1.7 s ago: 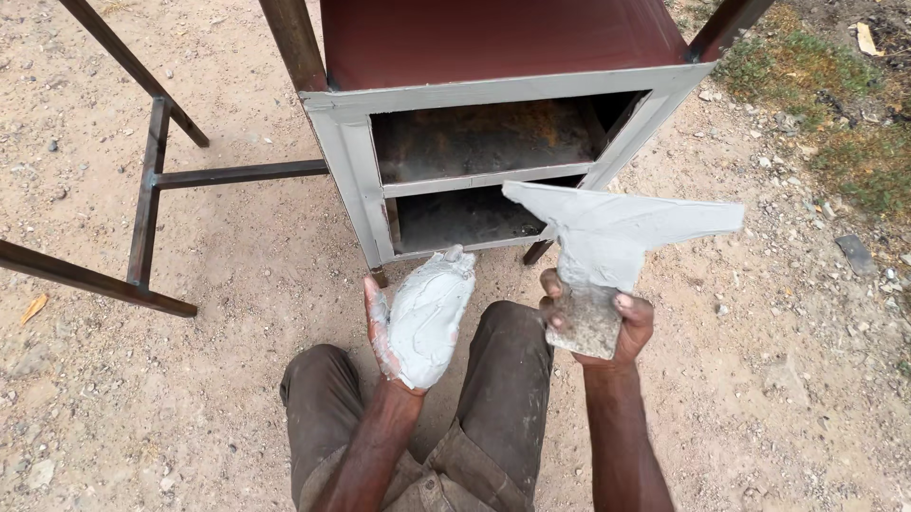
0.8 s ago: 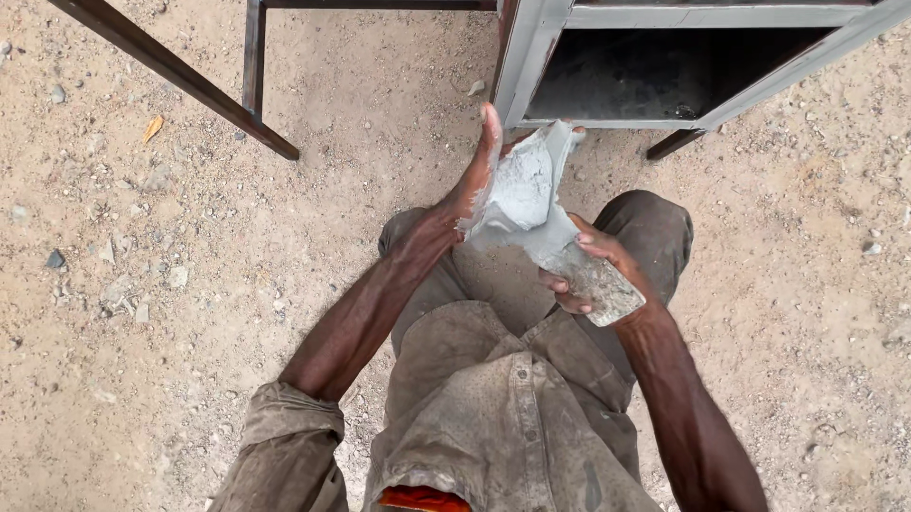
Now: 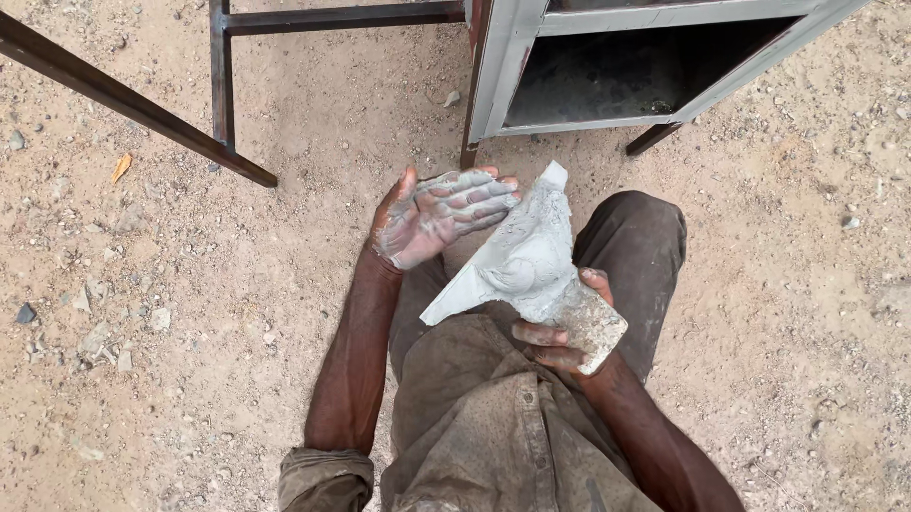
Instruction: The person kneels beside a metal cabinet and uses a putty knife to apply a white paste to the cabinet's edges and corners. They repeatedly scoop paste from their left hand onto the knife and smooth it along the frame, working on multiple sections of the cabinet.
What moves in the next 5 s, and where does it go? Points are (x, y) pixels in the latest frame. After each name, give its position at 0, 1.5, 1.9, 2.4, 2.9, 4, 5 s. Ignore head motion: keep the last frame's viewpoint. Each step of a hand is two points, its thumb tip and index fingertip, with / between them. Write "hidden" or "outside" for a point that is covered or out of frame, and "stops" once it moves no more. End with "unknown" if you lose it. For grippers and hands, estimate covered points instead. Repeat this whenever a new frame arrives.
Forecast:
T-shaped putty knife: (538, 284) (559, 219) (685, 141) (560, 60) (553, 42) (576, 52) (577, 36)
lump of grey-white putty: (524, 262) (411, 203) (393, 212) (405, 181) (400, 189) (429, 182) (432, 182)
left hand: (407, 162)/(496, 173) (359, 158)/(412, 158) (342, 169)/(400, 159) (361, 138)/(410, 133) (362, 148)/(407, 144) (397, 138)/(435, 137) (400, 139)/(439, 139)
right hand: (590, 270)/(525, 276) (601, 241)/(552, 223) (722, 191)/(678, 142) (529, 99)/(566, 65) (519, 74)/(558, 50) (540, 87)/(578, 62) (539, 72)/(580, 44)

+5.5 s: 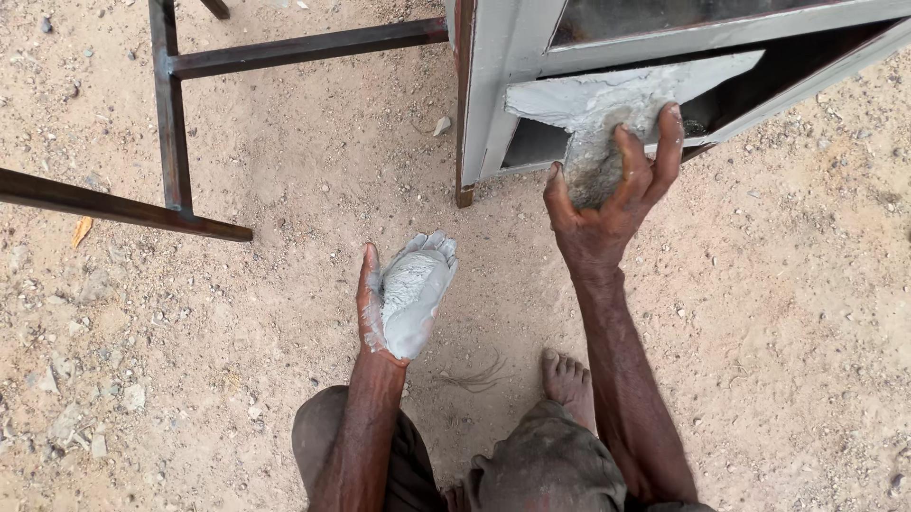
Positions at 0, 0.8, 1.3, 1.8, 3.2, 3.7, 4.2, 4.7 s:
T-shaped putty knife: (612, 119) (613, 101) (607, 195) (506, 322) (603, 358) (531, 409) (766, 186) (737, 94)
lump of grey-white putty: (414, 299) (415, 294) (419, 289) (470, 282) (429, 352) (504, 310) (501, 296) (526, 298)
left hand: (364, 248)/(419, 235) (368, 249)/(422, 238) (368, 244)/(423, 226) (406, 254)/(477, 226) (347, 290)/(452, 258) (466, 259)/(532, 255) (464, 242)/(513, 241) (488, 249)/(538, 244)
right hand: (564, 159)/(620, 133) (566, 158)/(624, 123) (579, 237)/(625, 189) (520, 383)/(511, 319) (655, 405)/(588, 333) (549, 447)/(522, 381) (720, 256)/(784, 200) (674, 136)/(755, 110)

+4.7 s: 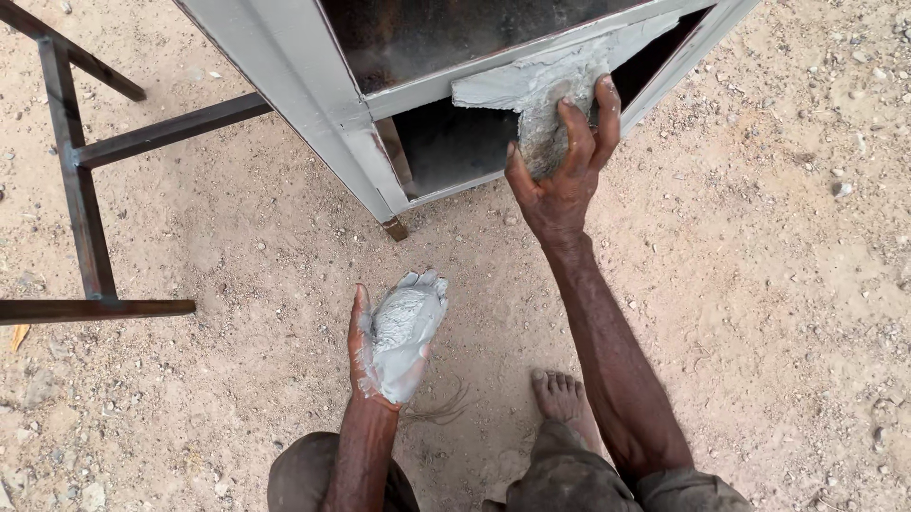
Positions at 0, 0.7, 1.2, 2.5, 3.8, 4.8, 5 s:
T-shaped putty knife: (552, 97) (562, 86) (573, 106) (654, 55) (664, 73) (634, 67) (626, 60)
lump of grey-white putty: (404, 333) (410, 333) (415, 328) (430, 321) (454, 305) stops
left hand: (355, 290)/(410, 274) (365, 287)/(420, 276) (371, 277)/(426, 269) (389, 273)/(438, 266) (417, 259)/(464, 256) stops
right hand: (517, 145)/(565, 111) (530, 136)/(576, 88) (545, 158)/(586, 110) (614, 88)/(680, 53) (622, 130)/(683, 79) (599, 124)/(656, 72) (585, 111)/(645, 62)

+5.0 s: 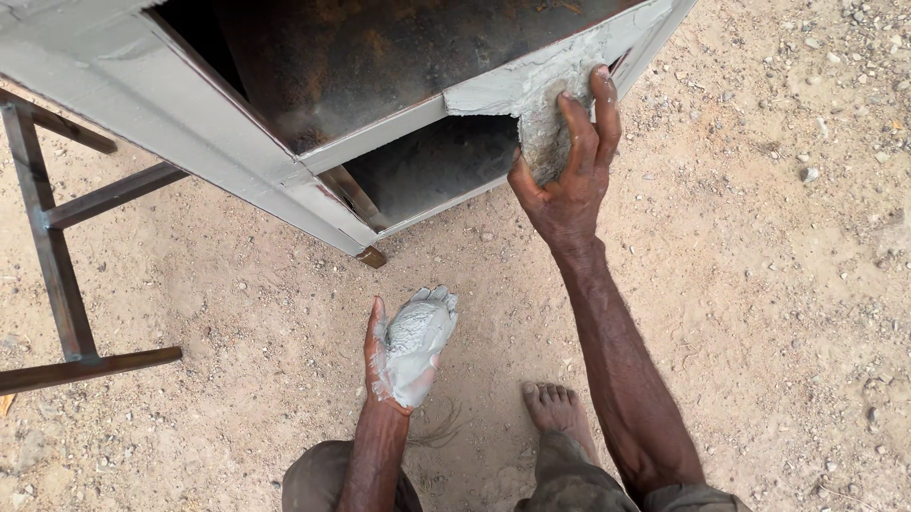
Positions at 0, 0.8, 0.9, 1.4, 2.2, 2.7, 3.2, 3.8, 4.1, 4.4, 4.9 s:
T-shaped putty knife: (549, 100) (548, 104) (548, 115) (555, 323) (409, 276) (618, 145) (550, 350) (458, 407) (445, 471) (465, 447) (497, 384)
lump of grey-white putty: (419, 344) (419, 347) (418, 348) (417, 356) (380, 367) (419, 348) (405, 376) (373, 396) (419, 411) (436, 411) (470, 355)
left hand: (372, 302)/(422, 290) (375, 304)/(424, 294) (374, 301)/(424, 291) (344, 319)/(420, 284) (324, 335)/(382, 302) (360, 318)/(418, 286) (333, 338)/(412, 302) (297, 363)/(398, 325) (396, 324)/(457, 308) (293, 342)/(382, 278) (352, 323)/(413, 297)
right hand: (521, 147)/(564, 103) (526, 156)/(563, 107) (526, 164)/(559, 114) (593, 366)/(534, 310) (454, 316)/(413, 278) (620, 192)/(625, 140) (569, 375)/(523, 335) (474, 423)/(455, 370) (493, 440)/(423, 457) (515, 420)/(447, 434) (495, 449)/(486, 358)

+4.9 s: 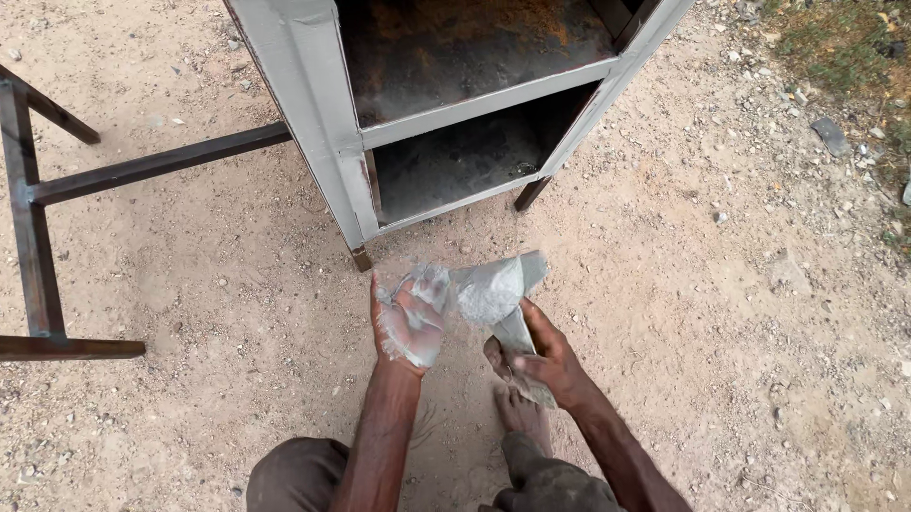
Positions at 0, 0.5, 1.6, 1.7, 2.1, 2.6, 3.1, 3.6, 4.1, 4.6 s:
T-shaped putty knife: (510, 316) (503, 347) (690, 57) (680, 94) (550, 333) (458, 378) (472, 302) (404, 245) (392, 246) (409, 248)
lump of grey-white putty: (488, 293) (460, 330) (448, 332) (449, 332) (430, 340) (433, 325) (296, 322) (240, 330) (262, 351) (277, 358)
left hand: (378, 276)/(426, 264) (403, 311)/(455, 278) (407, 295)/(458, 276) (406, 295)/(459, 274) (376, 299)/(446, 270) (428, 279)/(435, 305) (258, 280)/(310, 283) (198, 302)/(249, 291) (209, 326)/(265, 309) (222, 333)/(277, 317)
right hand: (509, 364)/(498, 299) (508, 395)/(498, 337) (758, 118)/(702, 61) (720, 153)/(681, 86) (574, 363)/(536, 321) (475, 412)/(458, 362) (487, 317)/(472, 297) (394, 274)/(404, 252) (375, 268)/(390, 249) (392, 267)/(410, 249)

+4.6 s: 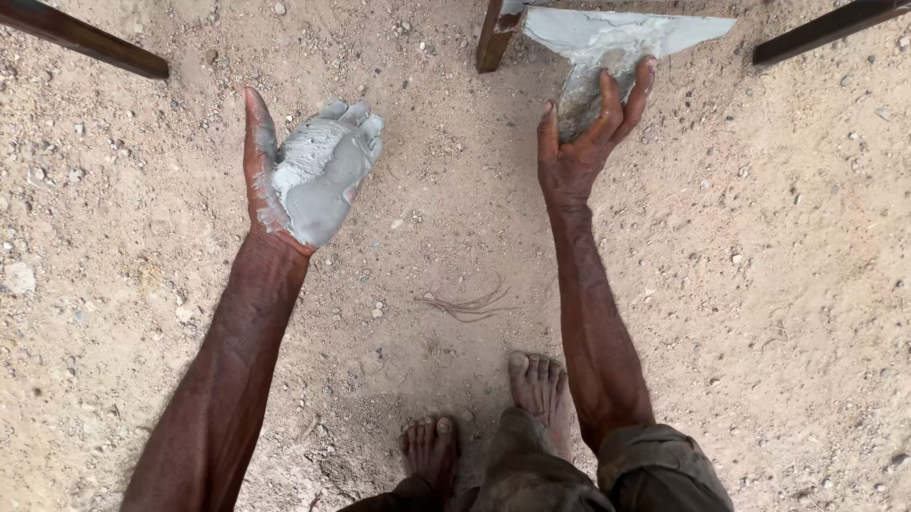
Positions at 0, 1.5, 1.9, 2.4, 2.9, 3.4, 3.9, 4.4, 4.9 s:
T-shaped putty knife: (606, 60) (620, 45) (603, 20) (633, 37) (596, 58) (628, 19) (665, 166) (622, 245) (811, 81)
lump of grey-white putty: (322, 174) (348, 181) (359, 176) (382, 166) (388, 173) (387, 177) (449, 198) (549, 231) (500, 229)
left hand: (235, 94)/(337, 102) (273, 111)/(366, 115) (282, 101)/(370, 109) (304, 101)/(393, 100) (315, 112)/(396, 107) (313, 123)/(393, 116) (377, 146)/(458, 127) (465, 211)/(533, 147) (418, 213)/(487, 153)
right hand: (551, 88)/(612, 61) (559, 75)/(628, 55) (545, 36)/(616, 11) (571, 81)/(637, 48) (559, 92)/(610, 57) (569, 66)/(633, 37) (708, 204)/(673, 186) (639, 308)/(627, 240) (826, 162)/(822, 86)

